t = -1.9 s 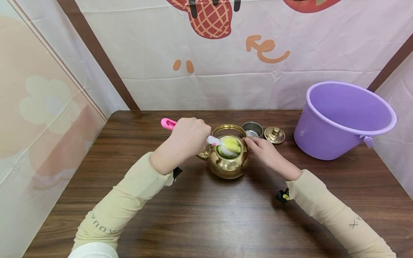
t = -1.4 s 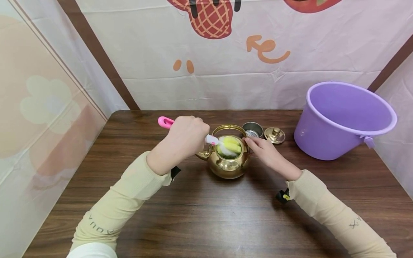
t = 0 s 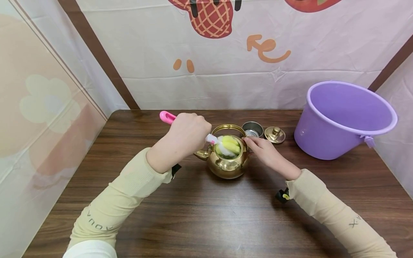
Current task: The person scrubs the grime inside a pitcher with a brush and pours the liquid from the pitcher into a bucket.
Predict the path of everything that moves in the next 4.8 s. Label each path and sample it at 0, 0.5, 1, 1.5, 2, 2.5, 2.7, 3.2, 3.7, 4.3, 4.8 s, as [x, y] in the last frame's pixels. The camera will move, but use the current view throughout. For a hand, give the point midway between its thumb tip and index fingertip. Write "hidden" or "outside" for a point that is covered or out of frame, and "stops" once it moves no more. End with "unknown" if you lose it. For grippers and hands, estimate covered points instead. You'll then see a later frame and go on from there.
sponge brush with pink handle: [202, 133] [201, 131] [197, 130] [193, 130] [189, 131] [185, 132] [182, 132] [180, 133] [176, 129] [169, 122] [159, 116]
left hand: [189, 134] [188, 131] [183, 131] [179, 131] [173, 131] [171, 134] [171, 134] [166, 136] [165, 134] [158, 128] [148, 121]

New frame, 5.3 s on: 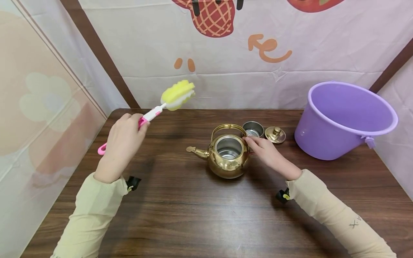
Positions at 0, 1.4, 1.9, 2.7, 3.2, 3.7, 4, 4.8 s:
sponge brush with pink handle: [148, 118] [130, 138] [133, 142] [136, 150] stops
left hand: [137, 123] [116, 145] [120, 149] [124, 160] [123, 162] [126, 159] [138, 147] [180, 132]

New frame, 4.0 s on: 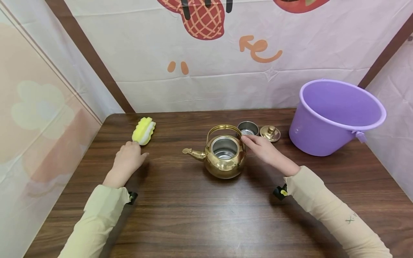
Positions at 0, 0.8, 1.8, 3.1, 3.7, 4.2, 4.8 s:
gold metal teapot: [225, 156] [225, 156] [225, 156] [227, 152] [233, 140] [240, 127] [249, 112]
left hand: [134, 151] [176, 134] [191, 149] [193, 149] [197, 137] [204, 124] [211, 110]
right hand: [234, 136] [237, 136] [236, 142] [238, 140] [244, 128] [252, 116] [262, 102]

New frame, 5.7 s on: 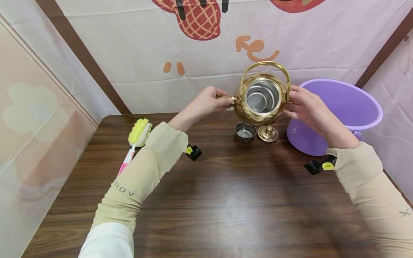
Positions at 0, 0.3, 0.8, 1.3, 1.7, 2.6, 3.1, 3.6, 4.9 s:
gold metal teapot: [260, 99] [269, 92] [286, 78] [306, 70] [320, 69] [340, 70] [345, 69] [349, 72] [353, 80]
left hand: [224, 101] [232, 95] [247, 78] [263, 70] [276, 69] [292, 67] [300, 67] [305, 71] [309, 79]
right hand: [275, 91] [284, 84] [304, 72] [329, 66] [344, 69] [358, 81] [357, 85] [356, 90] [359, 96]

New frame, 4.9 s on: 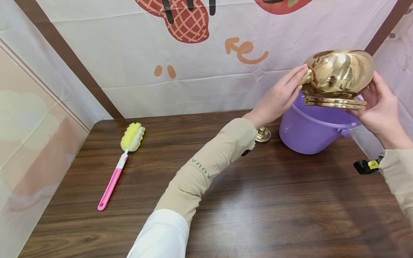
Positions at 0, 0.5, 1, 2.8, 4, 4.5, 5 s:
gold metal teapot: [338, 77] [338, 72] [336, 61] [303, 80] [252, 102] [237, 115] [231, 129]
left hand: [296, 77] [293, 72] [286, 58] [259, 75] [209, 94] [195, 108] [191, 122]
right hand: [345, 92] [346, 87] [351, 77] [331, 64] [264, 95] [247, 108] [240, 122]

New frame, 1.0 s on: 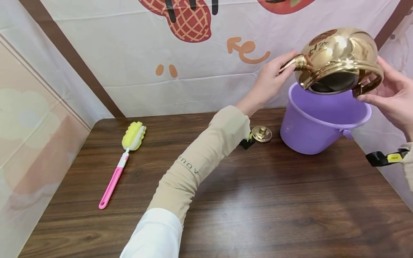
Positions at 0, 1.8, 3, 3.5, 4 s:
gold metal teapot: [338, 61] [305, 79] [254, 102] [239, 115] [233, 128]
left hand: [288, 58] [261, 75] [211, 94] [197, 107] [193, 121]
right hand: [354, 77] [334, 64] [266, 95] [249, 108] [242, 121]

